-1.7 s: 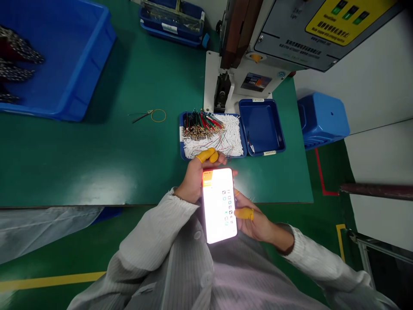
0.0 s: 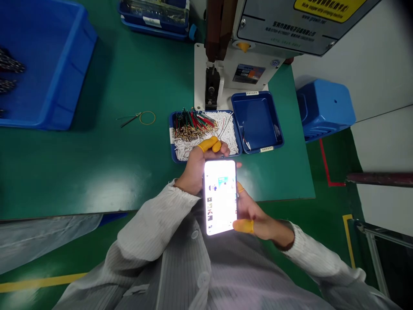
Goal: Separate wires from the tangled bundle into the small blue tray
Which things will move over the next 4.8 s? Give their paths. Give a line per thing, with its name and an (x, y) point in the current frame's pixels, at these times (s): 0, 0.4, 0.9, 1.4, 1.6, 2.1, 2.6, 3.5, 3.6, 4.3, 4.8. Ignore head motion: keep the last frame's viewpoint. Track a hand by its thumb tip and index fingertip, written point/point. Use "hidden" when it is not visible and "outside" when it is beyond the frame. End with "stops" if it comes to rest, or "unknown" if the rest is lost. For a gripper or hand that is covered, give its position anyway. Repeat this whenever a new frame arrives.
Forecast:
tangled bundle of thin wires: (221, 133) (223, 136) (223, 133) (222, 136) (221, 135) (218, 135) (221, 136) (227, 139) (226, 140) (209, 132) (213, 133)
left hand: (221, 140)/(220, 151) (221, 143)/(218, 152) (220, 136)/(224, 153) (222, 140)/(224, 154) (220, 140)/(221, 154) (216, 141)/(217, 155) (217, 141)/(219, 156) (225, 143)/(221, 159) (227, 143)/(222, 159) (205, 135)/(207, 149) (210, 133)/(210, 150)
right hand: (234, 224)/(224, 178) (234, 234)/(226, 179) (226, 196)/(226, 169) (221, 192)/(223, 172) (231, 188)/(224, 173) (223, 200)/(220, 179) (228, 194)/(225, 174) (245, 173)/(208, 191) (245, 174)/(208, 191) (223, 211)/(222, 183) (235, 194)/(226, 182)

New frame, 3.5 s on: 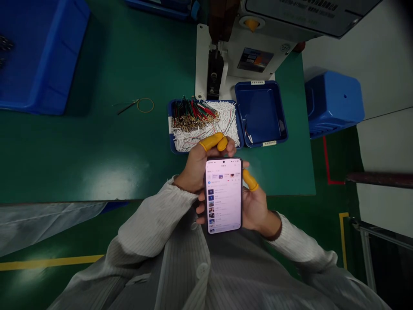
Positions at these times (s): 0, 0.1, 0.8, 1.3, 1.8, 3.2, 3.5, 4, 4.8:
black smartphone: (224, 195) (224, 196) (216, 184) (218, 186) (220, 189) (218, 180) (217, 178) (217, 181) (230, 220)
tangled bundle of thin wires: (228, 129) (228, 129) (209, 121) (213, 122) (219, 126) (204, 117) (203, 117) (205, 117) (223, 144)
left hand: (226, 133)/(221, 150) (228, 133)/(222, 151) (205, 124)/(207, 140) (210, 122)/(210, 141) (217, 129)/(215, 145) (200, 121)/(205, 134) (199, 122)/(203, 134) (202, 120)/(207, 136) (220, 150)/(219, 166)
right hand: (245, 167)/(206, 184) (246, 167)/(206, 183) (221, 204)/(222, 176) (234, 188)/(225, 175) (235, 176)/(223, 173) (221, 212)/(231, 169) (214, 220)/(230, 168) (226, 210)/(230, 170) (254, 193)/(209, 201)

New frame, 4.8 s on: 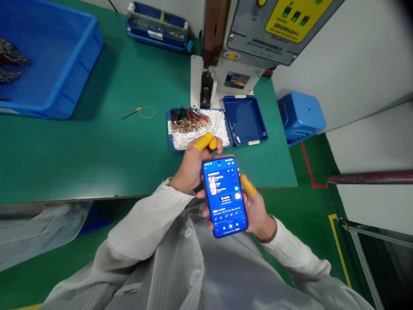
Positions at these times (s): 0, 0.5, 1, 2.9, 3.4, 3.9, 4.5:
black smartphone: (225, 196) (272, 228) (272, 225) hidden hidden hidden hidden
tangled bundle of thin wires: (216, 131) (216, 153) (219, 152) hidden (206, 168) (210, 161) (214, 134)
left hand: (214, 135)/(214, 149) (207, 162)/(213, 166) (215, 164)/(211, 171) (203, 163)/(205, 156) (195, 167)/(201, 167) (214, 164)/(210, 162) (215, 127)/(209, 134)
right hand: (243, 173)/(206, 183) (289, 216)/(252, 212) (276, 202)/(250, 217) unknown

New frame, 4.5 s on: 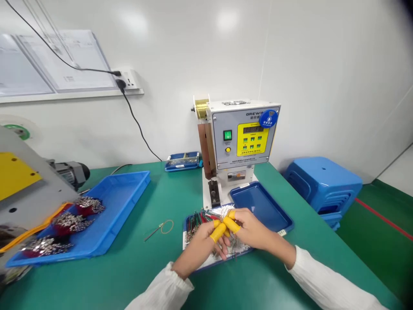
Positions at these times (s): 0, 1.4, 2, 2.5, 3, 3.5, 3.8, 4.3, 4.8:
tangled bundle of thin wires: (231, 239) (226, 228) (228, 228) (229, 229) (230, 230) stops
thin wire with white sleeve: hidden (229, 212) (238, 204) (239, 205) (240, 205) (229, 218) (233, 211) (239, 207) (238, 208)
left hand: (230, 231)/(227, 239) (219, 225)/(217, 245) (227, 232)/(223, 253) (228, 230)/(225, 251) (230, 233)/(221, 253) (226, 231)/(222, 252) (227, 232)/(224, 250) (227, 233)/(225, 251) (227, 236)/(225, 251)
right hand: (228, 223)/(232, 233) (227, 217)/(229, 212) (238, 208)/(242, 202) (237, 209)/(241, 204) (237, 210)/(242, 204) (229, 223)/(231, 212) (232, 213)/(234, 207) (238, 208)/(243, 202) (238, 211)/(242, 204)

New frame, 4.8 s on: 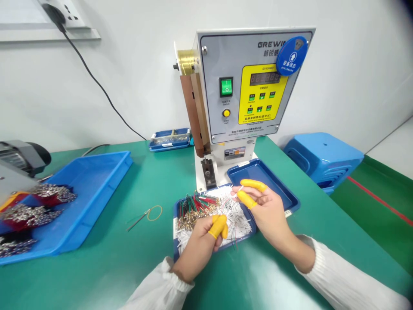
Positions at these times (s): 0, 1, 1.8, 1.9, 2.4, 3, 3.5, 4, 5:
tangled bundle of thin wires: (229, 216) (228, 219) (231, 220) (232, 219) (231, 218) (232, 223) (230, 220) (233, 224) (231, 225)
thin wire with white sleeve: (239, 190) (225, 208) (237, 198) (237, 197) (236, 198) (226, 210) (228, 209) (229, 204) (227, 211)
left hand: (225, 222)/(223, 238) (228, 221)/(227, 239) (230, 224)/(225, 246) (230, 222)/(225, 246) (230, 223)/(226, 246) (234, 234)/(233, 254) (227, 232)/(228, 246) (229, 224)/(229, 233) (228, 220)/(227, 229)
right hand: (238, 194)/(243, 186) (228, 207)/(223, 198) (241, 197)/(239, 193) (241, 198)/(239, 193) (239, 201)/(237, 195) (228, 212)/(226, 208) (227, 213)/(227, 194) (227, 208)/(229, 207) (226, 215)/(231, 215)

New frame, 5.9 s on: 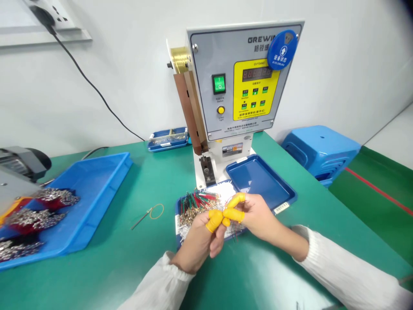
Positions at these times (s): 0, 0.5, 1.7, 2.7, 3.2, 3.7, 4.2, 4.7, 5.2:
tangled bundle of thin wires: (229, 222) (229, 221) (223, 221) (227, 224) (227, 220) (228, 218) (226, 219) (230, 230) (230, 231)
thin wire with white sleeve: (225, 210) (222, 208) (247, 182) (253, 202) hidden hidden hidden hidden hidden
left hand: (222, 211)/(221, 234) (220, 215)/(218, 232) (214, 206)/(211, 221) (218, 216)/(218, 199) (223, 223)/(204, 228) (221, 219)/(220, 207) (217, 212)/(220, 200) (221, 220)/(224, 250) (221, 220)/(223, 247)
right hand: (223, 217)/(228, 213) (221, 209)/(224, 214) (246, 185)/(247, 183) (256, 196)/(259, 201) (260, 199)/(249, 203) (254, 210)/(237, 209) (247, 206)/(233, 193) (238, 225)/(241, 229) (237, 228)/(243, 231)

